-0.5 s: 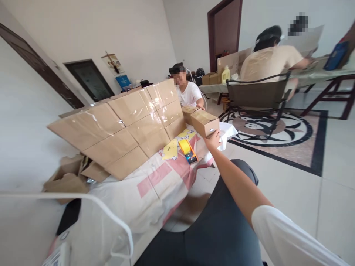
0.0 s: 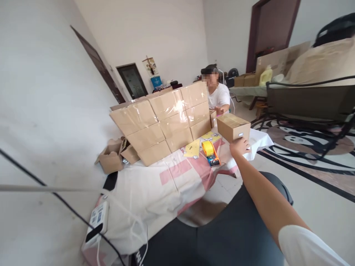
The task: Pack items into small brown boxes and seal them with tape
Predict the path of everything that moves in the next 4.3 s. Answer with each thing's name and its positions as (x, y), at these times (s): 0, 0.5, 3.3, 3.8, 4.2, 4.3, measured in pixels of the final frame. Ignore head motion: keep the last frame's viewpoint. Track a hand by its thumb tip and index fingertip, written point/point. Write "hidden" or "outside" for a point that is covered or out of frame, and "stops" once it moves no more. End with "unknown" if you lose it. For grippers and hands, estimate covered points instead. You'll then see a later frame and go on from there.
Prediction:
sealed brown box with white label: (234, 128) (213, 112) stops
small brown box with flaps: (111, 157) (111, 157) hidden hidden (155, 174) (153, 174)
green and white drink carton: hidden hidden hidden (101, 160) (85, 152) (99, 145)
right hand: (233, 143)/(241, 139) (206, 133)/(210, 127) unknown

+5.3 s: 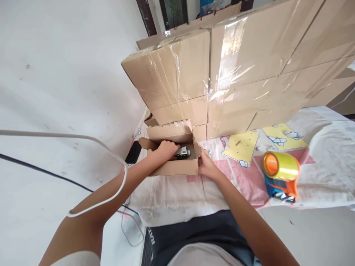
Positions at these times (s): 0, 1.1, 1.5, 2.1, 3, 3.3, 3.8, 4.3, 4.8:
small brown box with flaps: (173, 150) (184, 186) (208, 232) (201, 213) (226, 250) (225, 243) (227, 241) (227, 235) (229, 243)
green and white drink carton: (181, 152) (193, 169) hidden hidden hidden hidden hidden hidden hidden
tape dispenser with yellow tape roll: (281, 175) (281, 175) (281, 175) (281, 175) (281, 175) (274, 174) (267, 173) (262, 173) (262, 174)
left hand: (175, 159)/(177, 149) (181, 170)/(189, 164) (165, 170)/(172, 165) (169, 169)/(164, 157) (204, 196)/(204, 182) (201, 192)/(200, 175) (203, 196)/(201, 180) (203, 197)/(200, 180) (204, 199)/(201, 183)
right hand: (191, 165)/(197, 141) (201, 188)/(207, 151) unknown

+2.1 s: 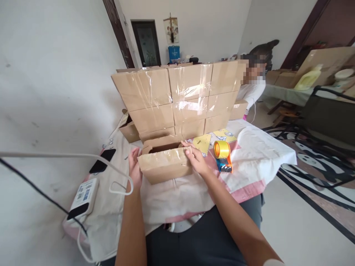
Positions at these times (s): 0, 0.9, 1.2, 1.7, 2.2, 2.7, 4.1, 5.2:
small brown box with flaps: (165, 160) (172, 172) (173, 172) (173, 172) (173, 170) (173, 171) (170, 172) (170, 172)
tape dispenser with yellow tape roll: (223, 156) (223, 156) (220, 157) (215, 155) (210, 153) (210, 153) (209, 168) (213, 160)
left hand: (142, 157)/(138, 150) (172, 171)/(172, 163) (170, 170)/(169, 159) (171, 175)/(170, 162) (171, 175)/(169, 164) (172, 175)/(169, 165) (206, 167)/(196, 154) (218, 171)/(219, 174)
right hand: (186, 152)/(178, 150) (198, 150)/(204, 140) (220, 148)/(223, 145) (214, 146)/(213, 147) (219, 144)/(214, 142) (218, 143)/(213, 142) (224, 155)/(209, 160) (231, 151)/(221, 159)

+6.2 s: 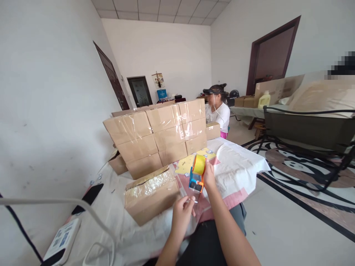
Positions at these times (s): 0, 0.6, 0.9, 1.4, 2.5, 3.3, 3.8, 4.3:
tape dispenser with yellow tape roll: (197, 172) (195, 172) (194, 172) (194, 174) stops
left hand: (195, 195)/(195, 207) (191, 194)/(191, 200) (190, 194)/(191, 201) (189, 194)/(191, 203) (188, 195)/(193, 204) (190, 198)/(186, 210) (189, 199)/(185, 211) (191, 203)/(191, 212)

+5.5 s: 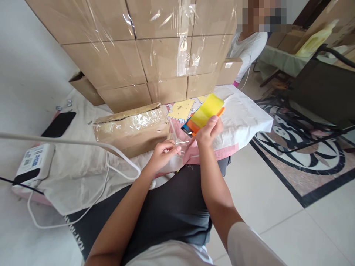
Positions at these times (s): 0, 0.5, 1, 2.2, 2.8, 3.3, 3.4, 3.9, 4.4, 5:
tape dispenser with yellow tape roll: (204, 115) (205, 117) (189, 120) (199, 118) (198, 119) (204, 121) (207, 121) (194, 121) (190, 121) (190, 121)
strip of clear tape: hidden hidden hidden (173, 141) (173, 139) (169, 146) (169, 145) (162, 139) (121, 143) (107, 119)
left hand: (180, 147)/(179, 157) (180, 146)/(178, 156) (176, 147)/(171, 154) (172, 148)/(170, 157) (169, 147)/(166, 157) (167, 146)/(164, 156) (167, 145)/(165, 155) (159, 138)/(163, 143) (122, 142)/(125, 141) (110, 138)/(104, 124)
right hand: (214, 114)/(207, 124) (219, 117)/(207, 124) (212, 106)/(192, 107) (203, 108)/(196, 109) (207, 110)/(199, 110) (226, 109)/(211, 109) (225, 109)/(214, 109) (202, 112)/(205, 117) (122, 145)/(118, 146) (115, 112)/(118, 113)

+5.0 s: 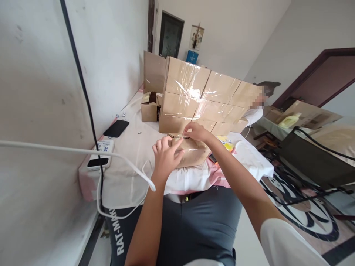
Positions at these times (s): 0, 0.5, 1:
right hand: (183, 134)/(184, 135) (222, 129)/(223, 128) (239, 152)/(238, 151)

